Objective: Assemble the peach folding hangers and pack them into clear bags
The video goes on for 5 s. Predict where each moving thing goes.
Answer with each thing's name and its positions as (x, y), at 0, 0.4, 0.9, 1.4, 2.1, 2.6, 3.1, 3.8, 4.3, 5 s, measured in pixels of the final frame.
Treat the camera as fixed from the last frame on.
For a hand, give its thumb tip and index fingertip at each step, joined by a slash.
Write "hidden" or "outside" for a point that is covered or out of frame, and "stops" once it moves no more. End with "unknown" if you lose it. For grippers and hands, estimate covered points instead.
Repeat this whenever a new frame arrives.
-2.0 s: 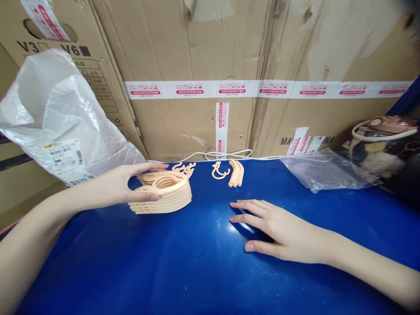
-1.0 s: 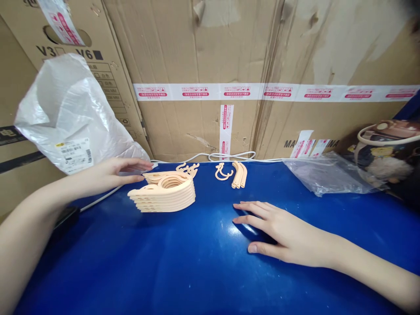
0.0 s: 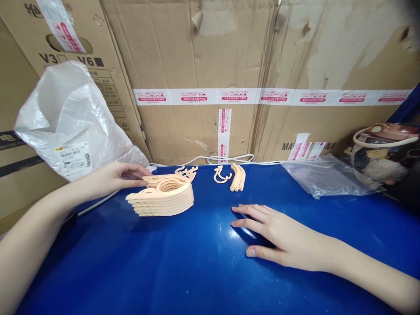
peach curved hanger arm: (239, 177) (239, 177) (239, 177) (239, 177) (239, 177) (239, 177) (238, 176) (253, 190) (265, 201) (230, 237)
peach curved hanger arm: (243, 177) (243, 177) (243, 177) (243, 177) (242, 179) (248, 174) (244, 178) (259, 189) (271, 198) (234, 230)
left hand: (150, 181)/(153, 180) (151, 181)/(152, 178) (145, 153)/(152, 144) (238, 259)/(236, 208) (238, 254)/(230, 213) stops

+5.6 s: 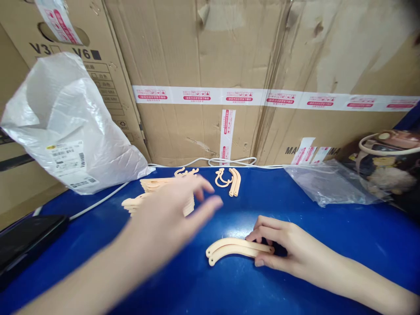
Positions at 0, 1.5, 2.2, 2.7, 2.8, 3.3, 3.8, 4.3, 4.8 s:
peach hanger hook: (219, 184) (219, 184) (219, 184) (219, 184) (219, 184) (219, 184) (218, 182) (212, 171) (249, 218)
peach notched hanger extension: hidden (230, 206) (240, 215) (237, 216) (237, 215) (237, 214) (231, 212) stops
peach notched hanger extension: hidden (230, 212) (241, 223) (236, 225) (236, 222) (235, 219) (229, 216) stops
left hand: (214, 199)/(207, 196) (243, 182)/(230, 187) (237, 228)/(234, 213) (227, 222)/(231, 219) (226, 221)/(229, 221) (225, 226)/(228, 220) (227, 230)/(228, 219) (231, 233)/(230, 215) (223, 259)/(219, 257)
right hand: (255, 261)/(249, 251) (257, 221)/(248, 209) (248, 206)/(243, 202) (245, 210)/(240, 207) (245, 210)/(240, 208) (245, 204)/(244, 203) (216, 177)/(215, 176) (217, 169)/(217, 168) (262, 223)/(266, 228)

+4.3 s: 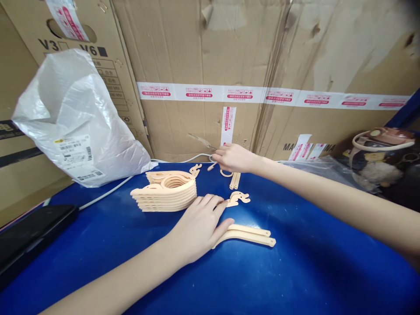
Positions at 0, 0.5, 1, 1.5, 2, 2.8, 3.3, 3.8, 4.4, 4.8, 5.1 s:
peach curved hanger arm: (241, 235) (242, 235) (246, 239) (252, 240) (221, 221) (196, 215) (191, 213) (191, 215) (187, 218) (221, 239) (213, 235)
peach hanger hook: (214, 164) (249, 205) (248, 209) (257, 204) (243, 184) (248, 190) (248, 192) (251, 192) (252, 191) (236, 194) (228, 189)
left hand: (232, 219)/(231, 204) (225, 241)/(222, 239) (235, 242)/(235, 241) (243, 223)/(234, 222) (224, 230)/(222, 232) (232, 220)/(232, 227) (230, 222)/(230, 220) (234, 223)/(233, 219) (229, 223)/(236, 218) (237, 220)/(233, 232) (232, 213)/(227, 221)
right hand: (219, 163)/(219, 162) (260, 208)/(264, 213) (264, 212)/(264, 222) (282, 214)/(267, 213) (243, 195)/(245, 200) (245, 202)/(240, 191) (244, 204)/(243, 194) (245, 203)/(244, 183) (245, 204)/(246, 186) (237, 231)/(240, 216) (245, 219)/(240, 226)

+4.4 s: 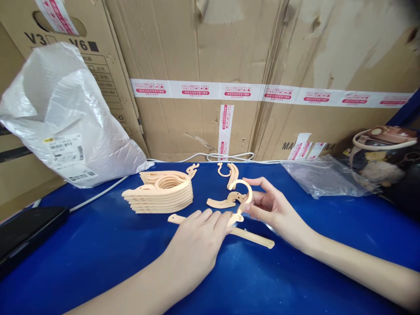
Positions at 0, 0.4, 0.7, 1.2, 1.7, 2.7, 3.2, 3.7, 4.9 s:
peach curved hanger arm: (181, 220) (216, 242) (208, 239) (205, 244) (202, 251) (210, 246) (213, 242) (171, 238) (258, 230)
peach curved hanger arm: (246, 234) (235, 232) (233, 228) (237, 222) (242, 228) (239, 235) (240, 233) (256, 227) (257, 195)
peach hanger hook: (248, 192) (232, 195) (223, 190) (218, 193) (231, 197) (231, 198) (232, 199) (239, 207) (256, 205)
peach notched hanger extension: (227, 201) (227, 201) (227, 201) (227, 201) (227, 201) (227, 201) (227, 201) (227, 201) (239, 199)
left hand: (225, 226)/(232, 220) (232, 223)/(229, 236) (227, 215)/(222, 224) (228, 213)/(232, 216) (233, 220)/(239, 222) (231, 223)/(235, 233) (231, 223)/(233, 237) (233, 239)/(228, 237) (246, 228)/(243, 201)
right hand: (241, 206)/(243, 186) (232, 234)/(236, 218) (242, 221)/(237, 228) (241, 227)/(239, 229) (240, 232)/(244, 234) (236, 237)/(244, 244) (237, 233)/(252, 243) (244, 238)/(255, 225) (268, 204)/(260, 200)

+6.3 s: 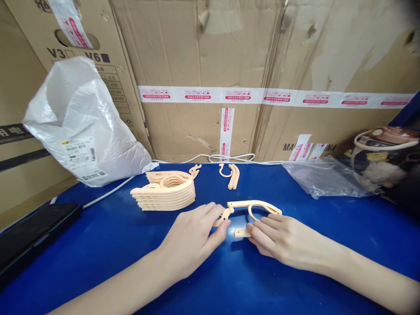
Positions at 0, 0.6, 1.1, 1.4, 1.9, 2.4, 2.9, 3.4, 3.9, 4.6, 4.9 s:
peach curved hanger arm: (245, 233) (246, 229) (249, 230) (248, 230) (247, 230) (248, 233) (248, 234) (248, 238) (254, 236) (251, 262) (248, 261)
peach curved hanger arm: (255, 204) (257, 199) (257, 193) (258, 194) (256, 199) (256, 202) (256, 201) (253, 198) (242, 209) (242, 203) (243, 201)
peach hanger hook: (251, 213) (253, 207) (253, 205) (253, 205) (251, 208) (250, 210) (251, 211) (247, 208) (243, 219) (241, 214) (241, 211)
peach notched hanger extension: (224, 216) (226, 218) (228, 227) (228, 229) (229, 230) (228, 233) (228, 236) hidden hidden (224, 248) (224, 242)
left hand: (227, 218)/(224, 225) (226, 221)/(229, 230) (231, 234)/(226, 239) (231, 236)/(226, 227) (231, 232)/(222, 227) (234, 234)/(221, 237) (234, 234)/(221, 239) (237, 241)/(226, 245) (235, 246)/(223, 247) (239, 245)/(231, 234) (227, 237)/(234, 235)
right hand: (253, 237)/(252, 237) (250, 233)/(245, 231) (249, 234)/(248, 232) (248, 235)/(248, 234) (247, 235)/(255, 241) (247, 238)/(256, 244) (248, 237)/(257, 245) (249, 246)/(244, 235) (257, 208)/(253, 217) (261, 215)/(246, 216) (259, 214)/(246, 213)

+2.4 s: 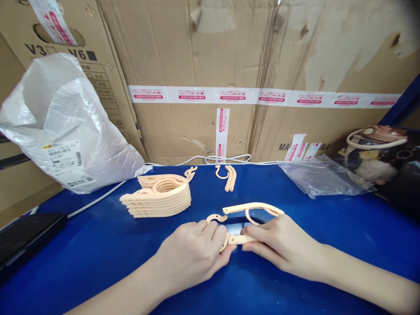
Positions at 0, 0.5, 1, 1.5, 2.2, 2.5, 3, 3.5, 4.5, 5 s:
peach curved hanger arm: (246, 239) (246, 240) (246, 245) (252, 242) (251, 272) (248, 270) (249, 260) (249, 254) (252, 260) (254, 273)
peach curved hanger arm: (253, 206) (253, 205) (251, 202) (240, 213) (239, 207) (241, 205) (246, 199) (248, 197) (240, 212) (248, 233)
peach hanger hook: (248, 214) (249, 215) (245, 213) (241, 225) (239, 219) (239, 216) (240, 206) (242, 203) (238, 225) (240, 236)
peach notched hanger extension: (226, 242) (225, 245) hidden hidden (221, 258) (222, 251) (232, 231) (239, 233) (232, 230) hidden
left hand: (231, 241)/(218, 246) (232, 242)/(218, 248) (235, 250)/(224, 254) (233, 255)/(221, 256) (237, 253)/(229, 242) (224, 245)/(232, 242) (225, 262)/(242, 247) (234, 265)/(243, 248) (231, 257)/(241, 258) (234, 268)/(244, 268)
right hand: (245, 245)/(255, 251) (246, 244)/(256, 252) (247, 254)/(243, 242) (255, 212)/(251, 222) (259, 219)/(244, 221) (257, 218)/(243, 217) (254, 214)/(243, 209) (253, 211)/(247, 209) (256, 224)/(243, 227) (255, 238)/(244, 240)

